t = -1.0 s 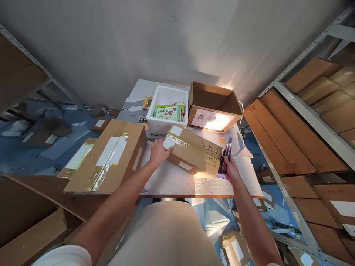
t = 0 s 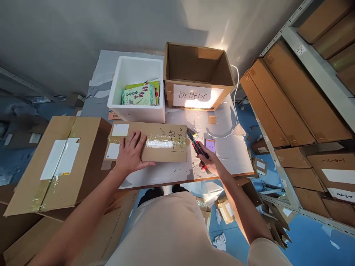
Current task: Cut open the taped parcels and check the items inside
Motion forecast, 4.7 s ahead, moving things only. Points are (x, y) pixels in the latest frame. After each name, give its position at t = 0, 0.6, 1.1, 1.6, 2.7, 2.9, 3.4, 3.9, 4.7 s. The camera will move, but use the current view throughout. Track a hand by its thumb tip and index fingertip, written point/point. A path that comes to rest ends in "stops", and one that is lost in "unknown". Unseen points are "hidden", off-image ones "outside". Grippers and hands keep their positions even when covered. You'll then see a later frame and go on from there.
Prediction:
cardboard parcel with handwritten numbers: (147, 143) (147, 143) (146, 142) (152, 143) (154, 155) (154, 156) (154, 157) (152, 154) (150, 140)
red and black utility knife: (199, 151) (202, 150) (203, 164) hidden (192, 145) (199, 169) (195, 171) (174, 160) (133, 138)
left hand: (155, 162)/(146, 135) (156, 162)/(146, 135) (156, 160)/(147, 135) (129, 161)/(116, 155) (127, 153)/(126, 151) (128, 186)/(127, 171) (127, 187)/(127, 183) (116, 154)/(116, 160) (141, 158)/(137, 145)
right hand: (198, 155)/(198, 142) (201, 155)/(194, 142) (209, 172)/(201, 159) unknown

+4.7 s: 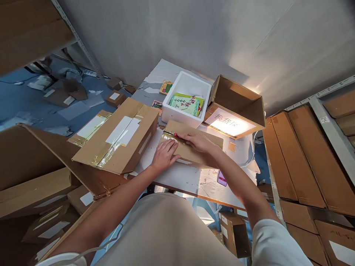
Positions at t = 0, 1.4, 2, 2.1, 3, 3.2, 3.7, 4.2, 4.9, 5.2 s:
cardboard parcel with handwritten numbers: (191, 145) (191, 145) (194, 146) (194, 145) (192, 145) (192, 144) (190, 144) (190, 155) (185, 153) (191, 153)
red and black utility knife: (182, 138) (232, 155) (232, 164) (230, 164) (233, 177) (244, 185) (226, 164) (215, 146) (201, 197) (226, 177)
left hand: (179, 156)/(178, 145) (180, 155)/(179, 145) (195, 158)/(194, 136) (195, 158)/(195, 135) unknown
right hand: (187, 142)/(177, 135) (241, 161)/(234, 157) (234, 169)/(232, 158) (233, 168)/(231, 158) (235, 181)/(227, 167) (246, 189)/(237, 175) (224, 164)/(224, 163) (211, 145)/(209, 143) (205, 199)/(200, 192) (225, 179)/(222, 171)

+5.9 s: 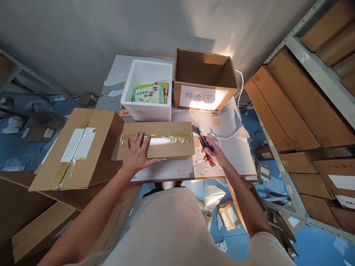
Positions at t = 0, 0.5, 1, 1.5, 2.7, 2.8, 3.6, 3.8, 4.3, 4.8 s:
cardboard parcel with handwritten numbers: (156, 141) (156, 141) (155, 140) (157, 140) (154, 141) (154, 140) (153, 139) (156, 145) (155, 149) (154, 145)
red and black utility knife: (205, 146) (204, 147) (208, 151) (214, 158) (195, 164) stops
left hand: (160, 158)/(150, 135) (161, 159)/(149, 136) (162, 158)/(149, 134) (161, 156)/(149, 135) (152, 160)/(150, 146) (152, 160)/(149, 145) (131, 159)/(136, 157) (129, 176)/(136, 171) (143, 175)/(141, 157) (135, 172)/(114, 142)
right hand: (204, 148)/(205, 137) (204, 151)/(203, 139) (205, 152)/(199, 142) (217, 161)/(211, 154) (173, 138)/(172, 127) (176, 122)/(177, 118) (179, 155)/(174, 149) (177, 168)/(171, 158) (174, 165)/(168, 151) (185, 157)/(187, 138)

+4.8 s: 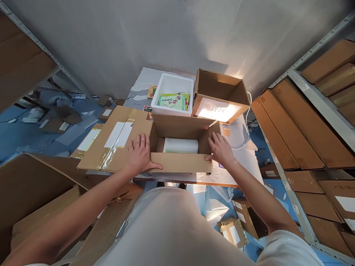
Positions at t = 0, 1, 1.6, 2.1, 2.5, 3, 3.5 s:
cardboard parcel with handwritten numbers: (179, 144) (184, 151) (187, 156) (187, 152) (177, 141) (206, 148) (206, 148)
picture book with girl on green and white cover: hidden (169, 148) (182, 141) (194, 133) (206, 126) (197, 127) (187, 119)
white foam wrapping sheet: (181, 146) (181, 146) (188, 138) (196, 130) (203, 123) (179, 102) (170, 55)
left hand: (163, 165)/(148, 137) (170, 172)/(155, 147) (169, 176)/(155, 152) (169, 171)/(155, 147) (170, 162)/(157, 135) (169, 117)/(174, 86) unknown
right hand: (206, 158)/(209, 141) (194, 161)/(188, 155) unknown

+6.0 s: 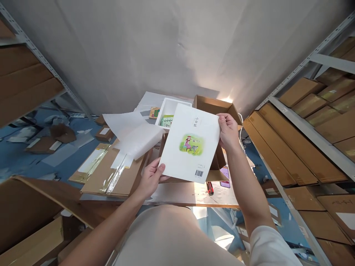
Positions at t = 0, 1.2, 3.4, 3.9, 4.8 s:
cardboard parcel with handwritten numbers: (215, 164) (215, 164) hidden outside outside
picture book with girl on green and white cover: (190, 144) (188, 151) (176, 120) stops
white foam wrapping sheet: (133, 133) (133, 133) hidden (241, 198) (201, 234)
right hand: (221, 115)/(217, 117) (215, 125)/(209, 125) unknown

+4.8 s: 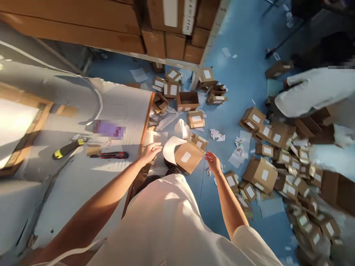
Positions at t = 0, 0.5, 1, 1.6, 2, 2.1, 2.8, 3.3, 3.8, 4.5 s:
red and black utility knife: (111, 155) (81, 171) outside stops
taped cardboard parcel with white labels: outside outside outside outside (9, 260) (16, 255) (31, 248) (46, 239) (57, 231) outside
left hand: (164, 149)/(163, 145) outside outside outside outside outside outside outside outside/(81, 263) outside
right hand: (207, 156)/(206, 153) (69, 178)/(70, 177) outside (49, 213)/(54, 197) (75, 202)/(71, 191) (79, 201)/(73, 188) (34, 208)/(56, 197) (35, 201)/(63, 192) (91, 204)/(87, 198) outside/(31, 207)

